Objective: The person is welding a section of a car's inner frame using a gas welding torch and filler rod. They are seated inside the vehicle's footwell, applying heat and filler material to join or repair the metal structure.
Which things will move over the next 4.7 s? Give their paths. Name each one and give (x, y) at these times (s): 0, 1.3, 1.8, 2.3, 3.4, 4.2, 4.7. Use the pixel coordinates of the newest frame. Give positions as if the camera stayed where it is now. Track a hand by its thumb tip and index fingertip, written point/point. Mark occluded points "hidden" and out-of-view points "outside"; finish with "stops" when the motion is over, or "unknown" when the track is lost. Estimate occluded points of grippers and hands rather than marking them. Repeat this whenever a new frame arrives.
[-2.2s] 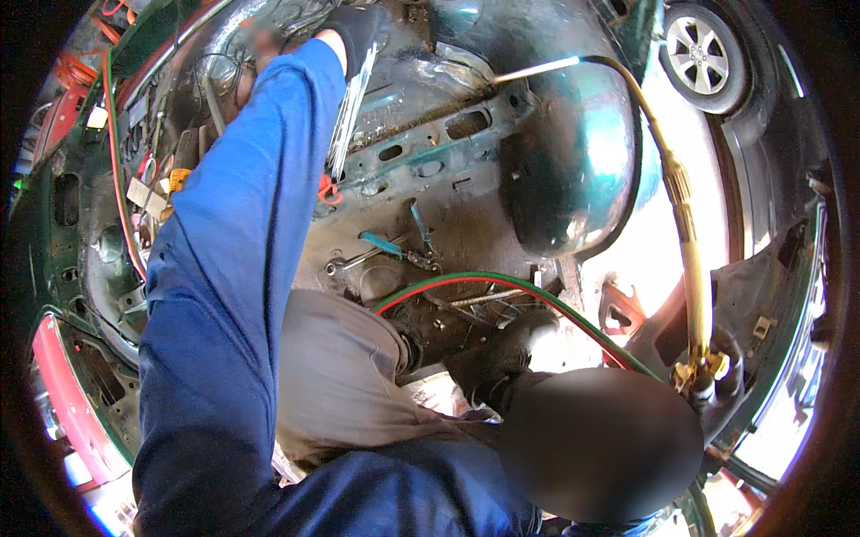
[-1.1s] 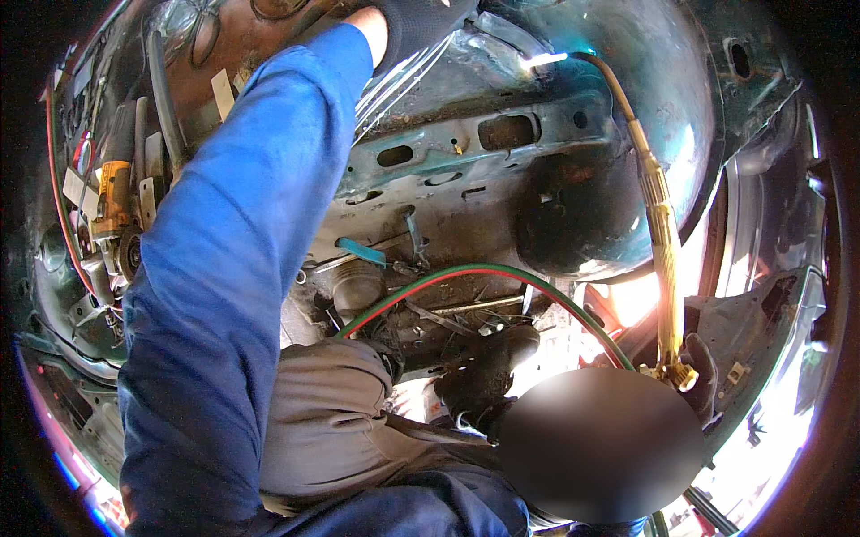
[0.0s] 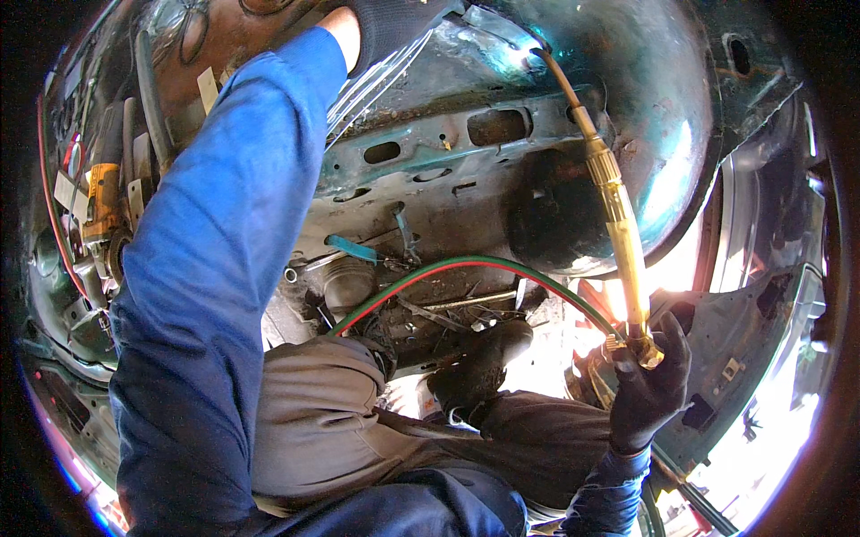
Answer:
brass gas welding torch: (615, 204) (728, 208) (736, 215) (730, 224) (732, 202) (714, 193) (728, 202)
coil of silver filler wire: (376, 81) (354, 462) (417, 441) (422, 413) (389, 455) (342, 415) (342, 397)
left hand: outside (346, 379)/(393, 328) (462, 420)/(448, 328) (424, 374)/(437, 300) (393, 421)/(406, 327) (372, 389)/(359, 301) (349, 364)/(357, 289)
right hand: (617, 353)/(668, 321) (700, 429)/(725, 356) (699, 437)/(717, 365) (694, 416)/(717, 356) (692, 439)/(708, 363) (695, 414)/(707, 351) (705, 415)/(701, 350)

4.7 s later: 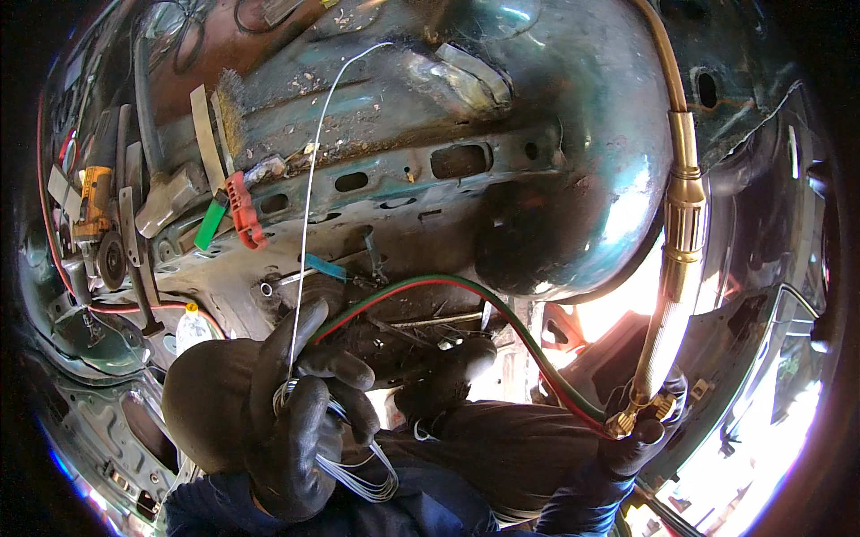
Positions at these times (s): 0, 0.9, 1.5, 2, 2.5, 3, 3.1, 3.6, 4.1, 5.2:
brass gas welding torch: (684, 228) (682, 239) (681, 243) (687, 237) (671, 225) (664, 238) (671, 243) (608, 243) (568, 240) (561, 224)
coil of silver filler wire: (298, 403) (321, 398) (329, 400) (316, 405) (283, 419) (279, 448) (295, 447) (536, 311) (529, 289) (524, 261)
left hand: (302, 374)/(314, 309) (328, 370)/(336, 307) (342, 369)/(349, 309) (332, 383)/(345, 317) (304, 392)/(312, 317) (304, 427)/(298, 329) (337, 418)/(333, 327) (576, 301)/(565, 253) (562, 293)/(542, 231) (551, 257)/(534, 207)
right hand: (656, 432)/(655, 370) (657, 440)/(657, 378) (657, 438)/(657, 379) (659, 440)/(661, 379) (645, 431)/(655, 379) (642, 443)/(669, 384) (648, 433)/(672, 379) (605, 394)/(633, 358) (557, 386)/(583, 363) (553, 366)/(583, 343)

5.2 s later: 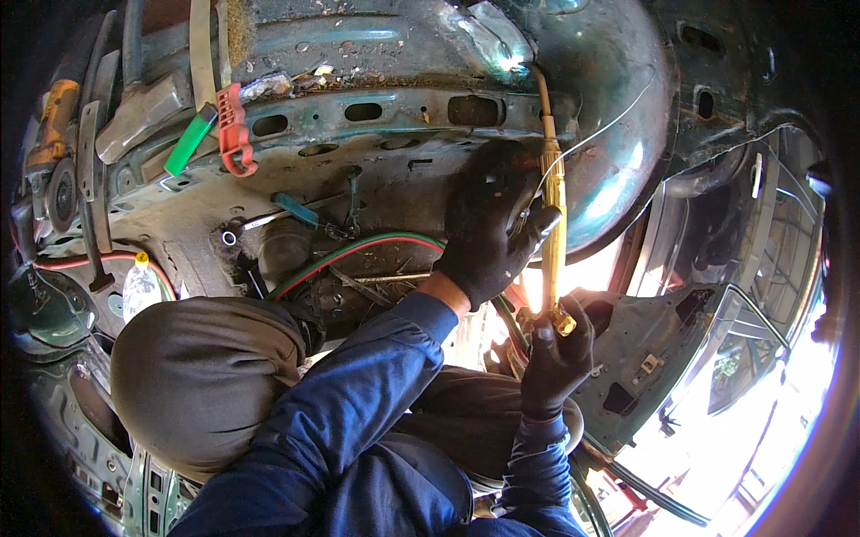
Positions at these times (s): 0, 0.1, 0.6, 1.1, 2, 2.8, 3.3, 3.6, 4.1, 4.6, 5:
brass gas welding torch: (554, 188) (554, 186) (558, 206) (558, 195) (563, 189) stops
coil of silver filler wire: (527, 215) (527, 213) (524, 236) (525, 226) (527, 219) stops
left hand: (553, 214)/(543, 165) (554, 216)/(543, 168) (555, 230)/(547, 182) stops
right hand: (540, 321)/(565, 302) (541, 321)/(567, 303) (540, 337)/(570, 319) (538, 326)/(566, 313) (549, 316)/(570, 308) (549, 315)/(571, 307) (550, 318)/(577, 303) (551, 317)/(576, 302) (551, 318)/(575, 301) (555, 317)/(574, 308) (555, 320)/(574, 311)

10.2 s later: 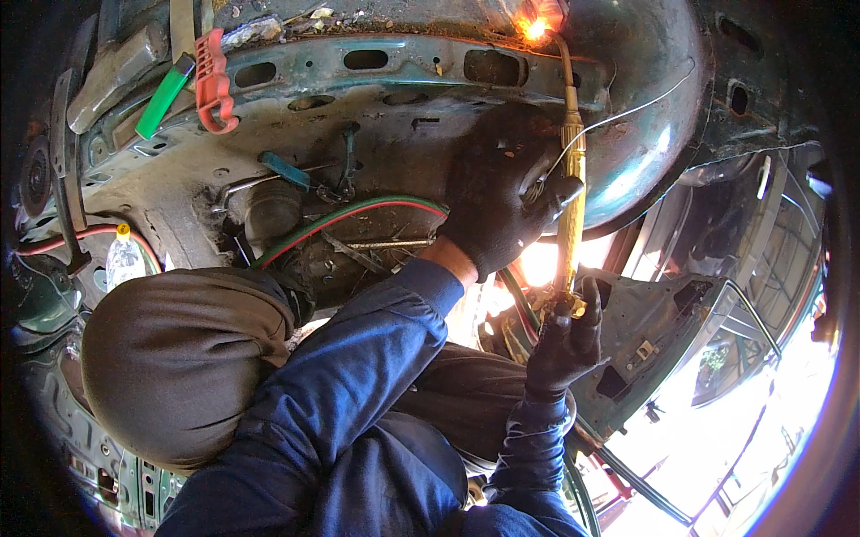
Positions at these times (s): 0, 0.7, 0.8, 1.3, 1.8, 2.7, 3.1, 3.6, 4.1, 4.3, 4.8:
brass gas welding torch: (574, 161) (615, 176) (623, 178) (691, 250) (664, 175) outside stops
coil of silver filler wire: (539, 185) (569, 229) (574, 234) (688, 415) (634, 249) (816, 354) hidden (62, 234) (226, 471) hidden hidden
flat steel file: (351, 252) (351, 252) (351, 252) (351, 252) (351, 252) (351, 252) (351, 252) (369, 271) (400, 301) (418, 317) (598, 117)
left hand: (574, 187)/(558, 148) (608, 236)/(609, 177) (623, 238)/(621, 176) (764, 389)/(698, 254) (699, 315)/(662, 199) (693, 413)/(784, 333) unknown
right hand: (563, 304)/(589, 283) (595, 342)/(594, 316) (597, 346)/(595, 318) (542, 456)/(558, 352) (522, 359)/(563, 284) (444, 31)/outside (434, 233)/(461, 178) (374, 260)/(378, 251) (359, 292)/(361, 274) (450, 338)/(443, 299) (606, 169)/(608, 140)

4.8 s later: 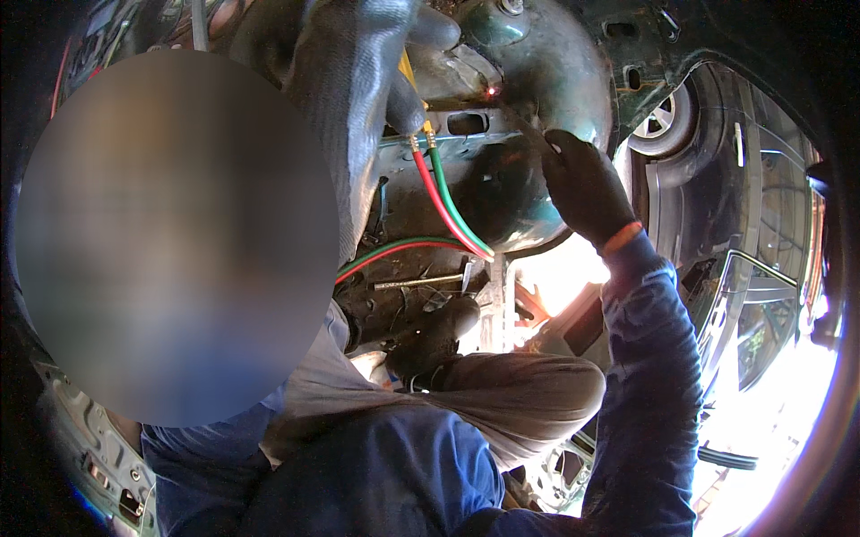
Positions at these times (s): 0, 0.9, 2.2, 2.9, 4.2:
coil of silver filler wire: hidden hidden hidden (391, 193) (446, 232)
flat steel file: (531, 134) (540, 92) (526, 78) (538, 78) (398, 304)
left hand: outside outside (396, 18)/outside (374, 24)/outside (431, 34)/outside
right hand: (547, 165)/(543, 146) (562, 86)/(559, 72) (552, 84)/(543, 72) (578, 82)/(566, 68) (420, 333)/(420, 311)

